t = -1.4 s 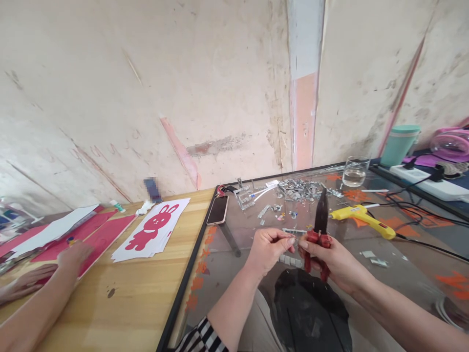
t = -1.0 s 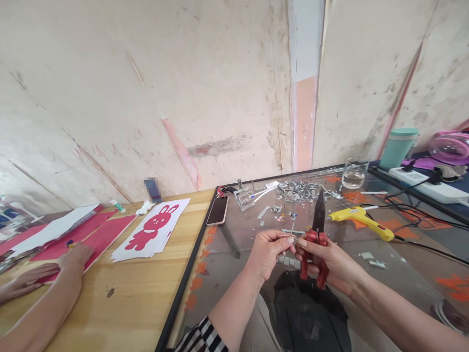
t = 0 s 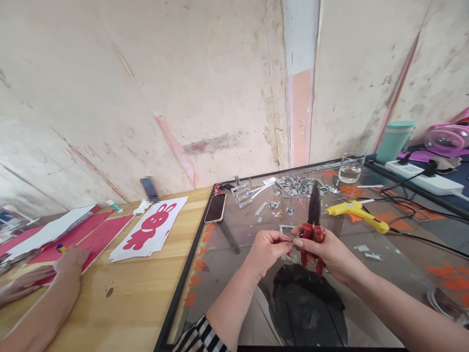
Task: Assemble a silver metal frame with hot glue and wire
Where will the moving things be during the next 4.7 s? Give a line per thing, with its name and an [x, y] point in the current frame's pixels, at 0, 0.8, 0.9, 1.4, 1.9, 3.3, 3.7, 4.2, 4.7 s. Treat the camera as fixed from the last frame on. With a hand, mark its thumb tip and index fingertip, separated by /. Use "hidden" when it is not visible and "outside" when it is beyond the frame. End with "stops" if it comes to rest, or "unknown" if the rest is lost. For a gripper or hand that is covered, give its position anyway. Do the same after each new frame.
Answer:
right hand: [294, 239]/[294, 235] [294, 237]/[298, 234] [292, 243]/[296, 239] [297, 236]/[302, 240] [294, 240]/[299, 244] [301, 231]/[303, 238] stops

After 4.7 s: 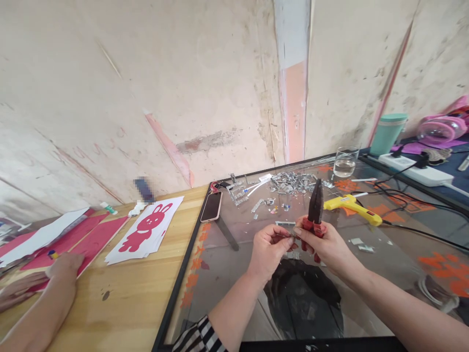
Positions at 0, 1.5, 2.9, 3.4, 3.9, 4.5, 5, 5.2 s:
red-handled needle-nose pliers: [314, 221] [316, 222] [320, 275] [321, 278] [303, 231] [304, 228] stops
small silver metal piece with wire: [293, 235] [290, 234] [291, 247] [294, 254] [291, 247] [291, 241] [290, 237] [290, 237]
left hand: [296, 239]/[290, 237] [287, 238]/[283, 234] [287, 253]/[289, 245] [291, 255]/[289, 247] [295, 247]/[290, 246] [296, 246]/[292, 238] [291, 241]/[293, 242] [289, 241]/[292, 242]
right hand: [293, 229]/[299, 235] [295, 229]/[297, 234] [304, 251]/[293, 245] [305, 254]/[297, 252] [293, 241]/[300, 247] [294, 234]/[299, 241] [293, 234]/[296, 241] [293, 234]/[296, 237]

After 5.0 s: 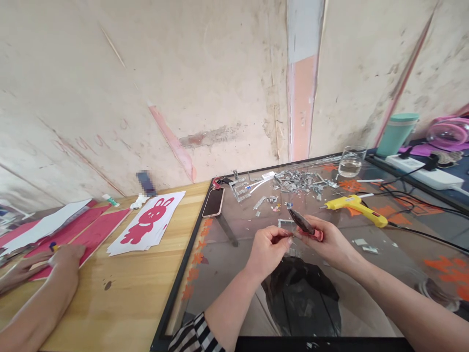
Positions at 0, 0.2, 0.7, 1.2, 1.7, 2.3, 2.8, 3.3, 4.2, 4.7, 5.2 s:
red-handled needle-nose pliers: [306, 226] [306, 225] [308, 221] [310, 223] [317, 221] [318, 215] [319, 270] [319, 277] [324, 223] [316, 218] [314, 221]
small silver metal piece with wire: [293, 235] [293, 235] [293, 232] [291, 229] [283, 234] [277, 232] [290, 235] [294, 242] [284, 235] [278, 230] [278, 230]
left hand: [295, 239]/[296, 240] [292, 239]/[296, 240] [289, 235]/[294, 239] [290, 231]/[290, 235] [284, 230]/[282, 233] [277, 229]/[275, 230] [291, 235]/[288, 240] [297, 242]/[291, 247] [286, 231]/[285, 235] [276, 227]/[277, 230] [277, 227]/[279, 232]
right hand: [297, 233]/[300, 239] [297, 232]/[299, 235] [293, 230]/[302, 240] [295, 231]/[298, 234] [307, 225]/[300, 220] [330, 213]/[317, 198] [304, 242]/[292, 231] [306, 247]/[297, 241] [310, 225]/[305, 221] [334, 217]/[321, 208] [330, 219]/[319, 211]

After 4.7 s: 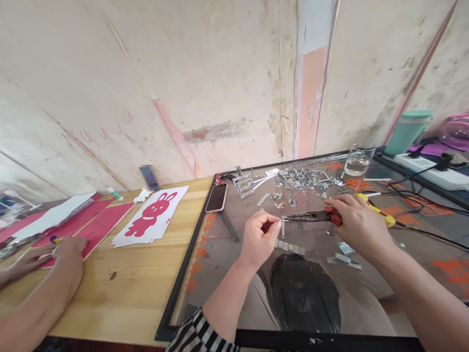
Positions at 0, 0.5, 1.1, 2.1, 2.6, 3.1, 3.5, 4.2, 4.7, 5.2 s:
red-handled needle-nose pliers: [321, 216] [319, 219] [319, 219] [319, 219] [319, 219] [318, 221] [317, 224] [329, 218] [328, 231] [332, 233]
small silver metal piece with wire: [283, 226] [283, 226] [283, 226] [283, 227] [283, 227] [283, 227] [283, 226] [286, 242] [291, 255] [297, 266]
left hand: [281, 223]/[282, 226] [282, 224]/[284, 228] [282, 224]/[284, 228] [278, 223]/[282, 226] [279, 224]/[283, 227] [278, 224]/[282, 227] [275, 222]/[280, 226] [283, 238]/[282, 239] [289, 255]/[293, 255] [295, 265]/[296, 263]
right hand: [340, 215]/[327, 205] [336, 217]/[324, 209] [336, 218]/[324, 211] [335, 219]/[323, 214] [334, 218]/[324, 212] [333, 219]/[324, 220] [334, 225]/[326, 228] [343, 209]/[331, 192] [341, 215]/[323, 201] [341, 214]/[324, 203]

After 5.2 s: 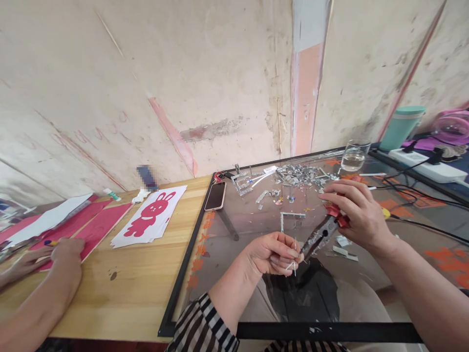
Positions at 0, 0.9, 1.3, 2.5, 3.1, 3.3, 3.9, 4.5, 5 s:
red-handled needle-nose pliers: [329, 226] [325, 226] [326, 225] [315, 214] [320, 209] [319, 211] stops
small silver metal piece with wire: [295, 259] [297, 256] [297, 255] [285, 223] stops
left hand: [294, 258]/[294, 256] [295, 251]/[294, 246] [296, 254]/[296, 251] [284, 221]/[283, 226] [284, 220]/[282, 225] [285, 220]/[284, 224] stops
right hand: [337, 207]/[320, 197] [335, 210]/[317, 202] [336, 209]/[317, 200] [326, 214]/[314, 210] [337, 208]/[323, 196] [334, 210]/[321, 202] [335, 210]/[322, 205] [333, 211]/[320, 201] [330, 212]/[318, 203]

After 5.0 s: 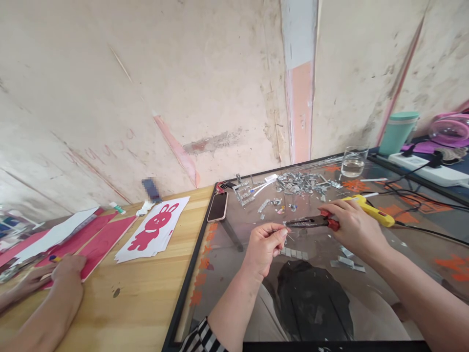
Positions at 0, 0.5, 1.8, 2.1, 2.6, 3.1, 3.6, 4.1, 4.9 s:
red-handled needle-nose pliers: [320, 221] [316, 225] [327, 226] [327, 230] [327, 230] [328, 232] [327, 233] [321, 227] [321, 220]
small silver metal piece with wire: [287, 231] [285, 232] [294, 253] [295, 259] [296, 262] [298, 264] [300, 264] [289, 240] [284, 231]
left hand: [288, 231]/[289, 233] [286, 228]/[287, 232] [293, 251]/[291, 251] [294, 256]/[293, 255] [294, 260]/[294, 256] [295, 261]/[296, 257] [298, 259]/[298, 259] [292, 239]/[290, 244] [284, 231]/[286, 238]
right hand: [332, 221]/[320, 211] [329, 225]/[317, 222] [338, 214]/[324, 202] [334, 216]/[322, 206] [334, 217]/[321, 206] [335, 217]/[320, 210] [334, 218]/[319, 211] [332, 220]/[323, 219] [337, 219]/[323, 208]

